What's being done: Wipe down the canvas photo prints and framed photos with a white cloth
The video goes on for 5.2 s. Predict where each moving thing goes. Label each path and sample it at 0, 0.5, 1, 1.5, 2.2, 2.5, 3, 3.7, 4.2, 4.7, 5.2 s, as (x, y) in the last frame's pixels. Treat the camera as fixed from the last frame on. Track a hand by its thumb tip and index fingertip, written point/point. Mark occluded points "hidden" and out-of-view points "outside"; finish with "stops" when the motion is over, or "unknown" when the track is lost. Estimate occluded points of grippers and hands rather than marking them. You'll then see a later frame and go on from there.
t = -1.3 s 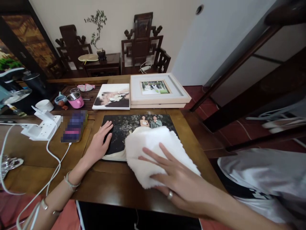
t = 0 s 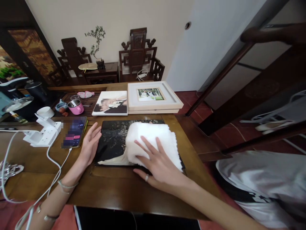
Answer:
white fluffy cloth: (151, 144) (131, 141) (156, 147) (206, 159) (182, 150) (176, 148) (167, 140) (164, 139) (162, 135) (161, 134) (169, 152)
dark wedding photo print with white back and stand: (136, 143) (134, 144) (148, 137) (164, 128) (139, 144) (137, 144) (137, 143) stops
left hand: (101, 133)/(98, 123) (82, 127)/(93, 124) (94, 128)/(105, 127) (115, 145)/(119, 137) (107, 136)/(107, 131) (107, 135)/(106, 131) (113, 141)/(106, 131) (116, 144)/(114, 130) (114, 142)/(114, 130) stops
right hand: (136, 168)/(134, 158) (118, 165)/(113, 158) unknown

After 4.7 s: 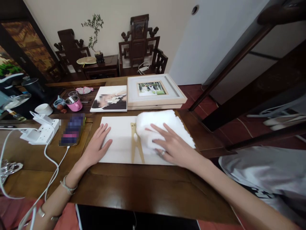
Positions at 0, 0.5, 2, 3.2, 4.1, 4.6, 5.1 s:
white fluffy cloth: (162, 132) (169, 151) (160, 130) (145, 139) (138, 124) (127, 146) (130, 148)
right hand: (160, 147)/(152, 147) (169, 173)/(160, 176) (153, 145)/(145, 142) (143, 160)/(129, 155) (133, 138)/(125, 136) (121, 170)/(113, 163) (121, 172)/(112, 166)

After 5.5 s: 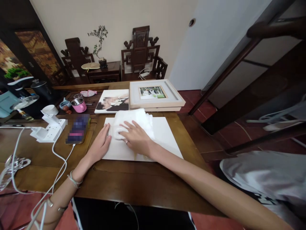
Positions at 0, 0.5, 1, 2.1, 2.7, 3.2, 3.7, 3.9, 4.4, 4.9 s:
white fluffy cloth: (133, 124) (132, 142) (118, 118) (161, 122) (175, 156) (158, 117) (171, 155) (163, 138) (164, 139) (157, 127)
left hand: (111, 136)/(110, 124) (110, 135)/(113, 127) (113, 138)/(117, 131) (113, 138)/(116, 128) stops
right hand: (126, 141)/(117, 136) (132, 163)/(122, 161) (109, 125)/(106, 125) (156, 135)/(151, 134) (176, 177)/(166, 182) (152, 126)/(147, 126) (175, 176)/(169, 182) (163, 151)/(157, 153) (163, 157)/(157, 160) (149, 136)/(145, 139)

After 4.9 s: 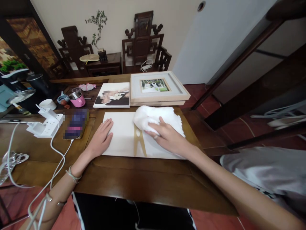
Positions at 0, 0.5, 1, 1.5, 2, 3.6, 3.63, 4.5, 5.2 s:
white fluffy cloth: (159, 121) (146, 150) (140, 118) (142, 137) (135, 135) (117, 112) (117, 112) (168, 142) (163, 124)
right hand: (150, 132)/(145, 135) (149, 175)/(134, 170) (138, 134)/(129, 132) (137, 161)/(124, 154) (124, 157)/(117, 149) unknown

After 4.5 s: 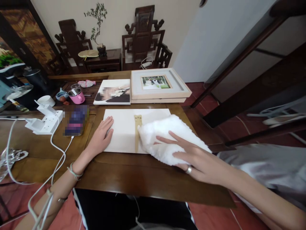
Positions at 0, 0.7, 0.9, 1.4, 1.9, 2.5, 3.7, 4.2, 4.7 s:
white fluffy cloth: (170, 139) (165, 120) (174, 150) (160, 113) (151, 144) (147, 109) (138, 118) (136, 136) (133, 120)
right hand: (175, 162)/(174, 166) (163, 136)/(162, 140) (179, 172)/(178, 179) (151, 124)/(149, 127) (152, 166)/(140, 166) (141, 120)/(136, 121) (131, 135)/(123, 131) (135, 161)/(123, 157) (125, 138)/(117, 132)

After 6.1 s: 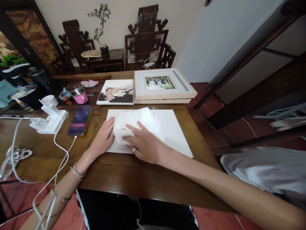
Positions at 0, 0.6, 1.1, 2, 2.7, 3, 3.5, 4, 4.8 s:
white fluffy cloth: (135, 127) (133, 114) (132, 110) (142, 112) (145, 118) (146, 112) (148, 142) (160, 111) (164, 116)
left hand: (114, 131)/(120, 119) (117, 130)/(121, 121) (111, 126)/(112, 112) (115, 127)/(117, 119) (116, 130)/(119, 121) stops
right hand: (131, 145)/(123, 142) (123, 128)/(117, 124) (122, 122)/(117, 119) (136, 125)/(129, 124) (142, 135)/(132, 131) (141, 126)/(133, 124) (148, 166)/(135, 163) (152, 121)/(148, 123) (158, 127)/(151, 127)

